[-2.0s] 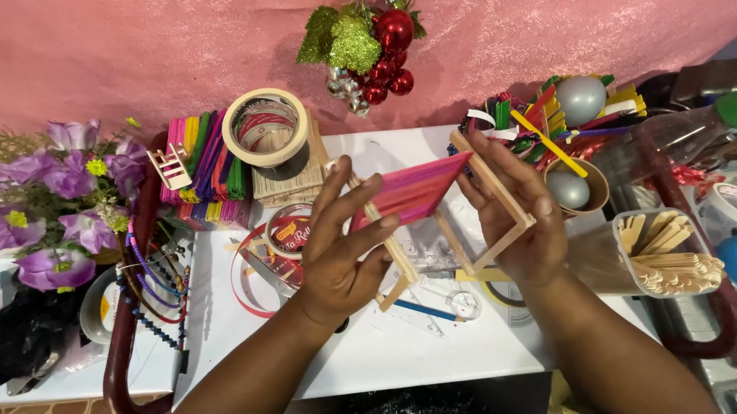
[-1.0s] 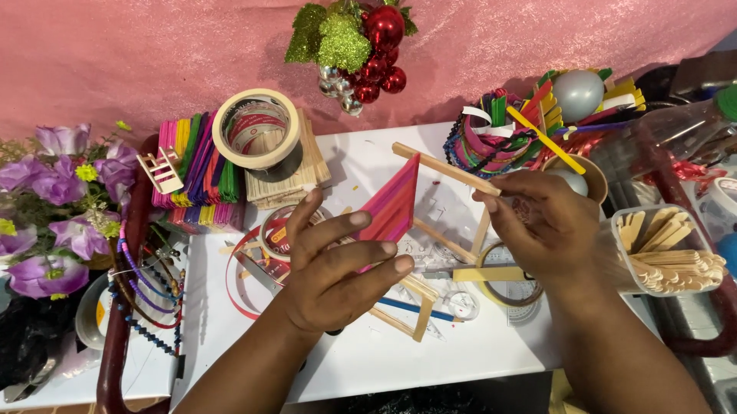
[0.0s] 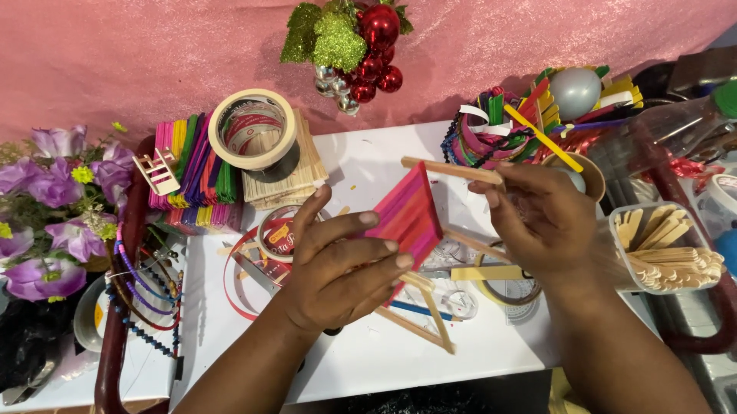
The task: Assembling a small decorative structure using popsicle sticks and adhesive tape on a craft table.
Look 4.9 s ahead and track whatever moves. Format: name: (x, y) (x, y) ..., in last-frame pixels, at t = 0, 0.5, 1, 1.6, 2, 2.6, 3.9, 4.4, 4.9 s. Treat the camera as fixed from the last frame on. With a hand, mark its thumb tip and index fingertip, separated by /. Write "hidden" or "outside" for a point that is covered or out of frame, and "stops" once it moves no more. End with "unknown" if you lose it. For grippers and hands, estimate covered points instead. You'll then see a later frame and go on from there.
popsicle stick structure with pink and red base: (408, 221) (411, 230) (424, 241) (433, 235) (439, 235) (432, 204) (422, 204) (430, 215) (448, 189)
left hand: (395, 266)/(406, 258) (353, 207)/(357, 183) (343, 184)/(342, 169) (354, 185)/(350, 171) (358, 186)/(356, 173) (365, 194)/(361, 173) (352, 202)/(319, 177) (365, 209)/(338, 202) (400, 230)/(392, 219)
right hand: (491, 194)/(504, 170) (531, 186)/(512, 130) (533, 228)/(487, 139) (537, 175)/(508, 157) (543, 169)/(511, 151) (502, 168)/(494, 129) (497, 171)/(484, 148) (504, 198)/(492, 201) (529, 167)/(522, 173)

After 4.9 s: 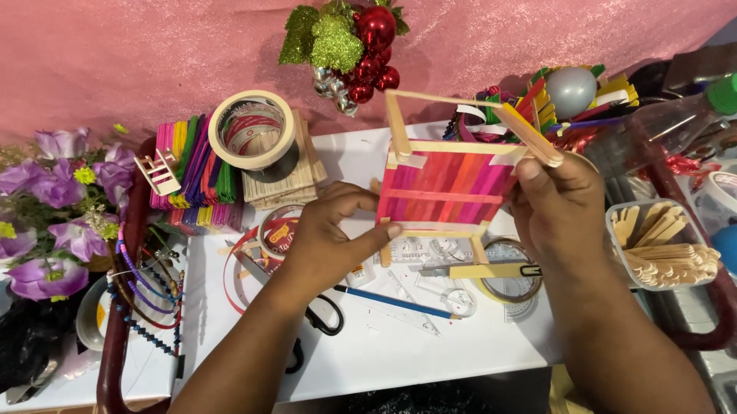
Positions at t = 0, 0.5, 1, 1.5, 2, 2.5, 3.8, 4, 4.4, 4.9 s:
popsicle stick structure with pink and red base: (444, 187) (426, 169) (421, 183) (416, 181) (420, 210) (412, 218) (408, 202) stops
left hand: (398, 228)/(390, 218) (381, 214)/(367, 217) (372, 214)/(367, 212) (357, 207)/(363, 205) (359, 203)/(371, 197) (352, 205)/(361, 195) (356, 207)/(355, 197) (356, 209)/(353, 199) (351, 211)/(343, 208) (350, 210)/(341, 205)
right hand: (525, 165)/(518, 171) (464, 210)/(472, 208) (470, 207)/(475, 212) (464, 199)/(463, 196) (455, 192)/(449, 184) (454, 193)/(430, 176) (491, 148)/(439, 157) (493, 153)/(442, 160) (488, 199)/(463, 146) (468, 234)/(466, 213)

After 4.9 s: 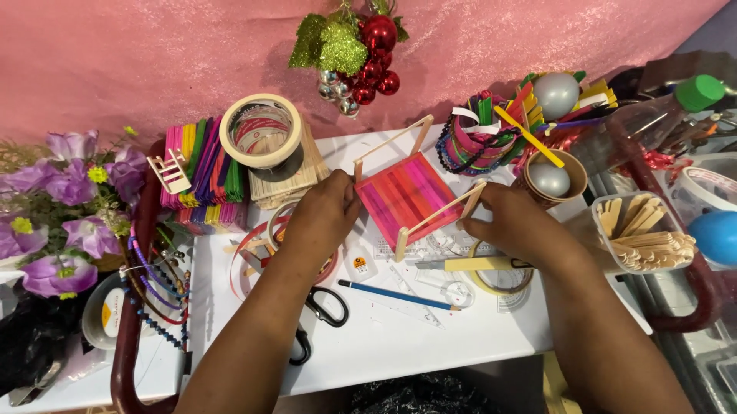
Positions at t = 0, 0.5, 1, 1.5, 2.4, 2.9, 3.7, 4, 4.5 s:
popsicle stick structure with pink and red base: (409, 199) (408, 191) (399, 190) stops
left hand: (354, 206)/(345, 201) (350, 215)/(333, 210) (348, 238)/(344, 234) (332, 221)/(339, 203) (336, 166)/(338, 145) (339, 165)/(337, 147) (344, 161)/(342, 144) (334, 158)/(333, 143) (347, 159)/(335, 134)
right hand: (467, 228)/(464, 208) (466, 186)/(468, 171) (458, 179)/(447, 146) (459, 159)/(438, 159) (465, 143)/(432, 138) stops

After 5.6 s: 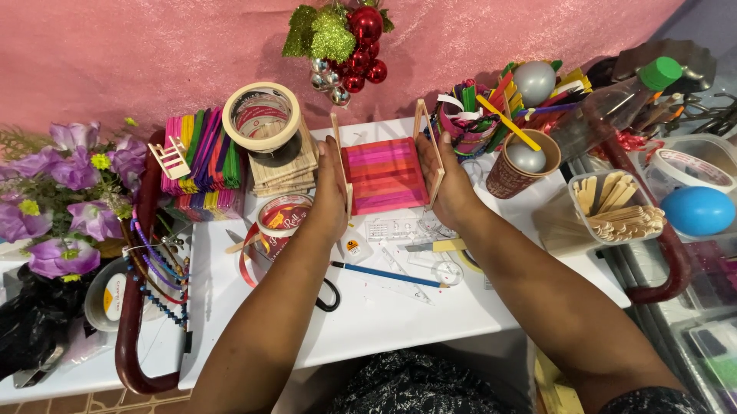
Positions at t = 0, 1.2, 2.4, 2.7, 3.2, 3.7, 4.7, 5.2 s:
left hand: (318, 146)/(331, 138) (319, 145)/(333, 138) (319, 143)/(333, 138) (320, 142)/(333, 136) (320, 141)/(334, 135) (317, 143)/(328, 136) (267, 181)/(299, 147) (336, 248)/(350, 241)

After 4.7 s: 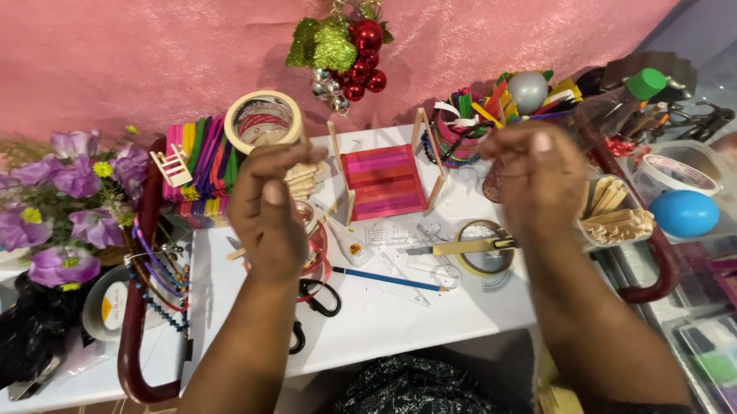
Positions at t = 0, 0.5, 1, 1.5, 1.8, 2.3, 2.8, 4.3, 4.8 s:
left hand: (270, 188)/(301, 154) (337, 253)/(350, 246) (329, 268)/(339, 260) (335, 265)/(343, 259) (333, 256)/(341, 251) (344, 237)/(352, 229) (325, 225)/(331, 231) (356, 212)/(344, 183) (355, 205)/(347, 186)
right hand: (548, 141)/(506, 135) (619, 190)/(616, 173) (602, 189)/(601, 190) (588, 193)/(596, 186) (597, 195)/(589, 181) (592, 205)/(581, 197) (603, 202)/(588, 189) (450, 191)/(450, 181) (446, 189)/(443, 184)

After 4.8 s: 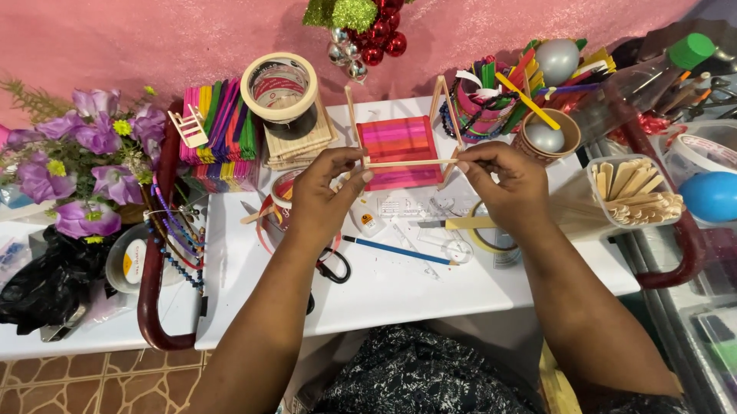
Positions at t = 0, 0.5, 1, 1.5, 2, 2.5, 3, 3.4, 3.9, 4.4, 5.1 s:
right hand: (462, 161)/(460, 155) (464, 159)/(461, 153) (463, 161)/(465, 138) (462, 155)/(458, 145) (460, 155)/(457, 143) (458, 156)/(455, 144) (459, 153)/(457, 143) (459, 153)/(457, 144) (459, 157)/(456, 142) (460, 155)/(456, 141) (462, 154)/(461, 145)

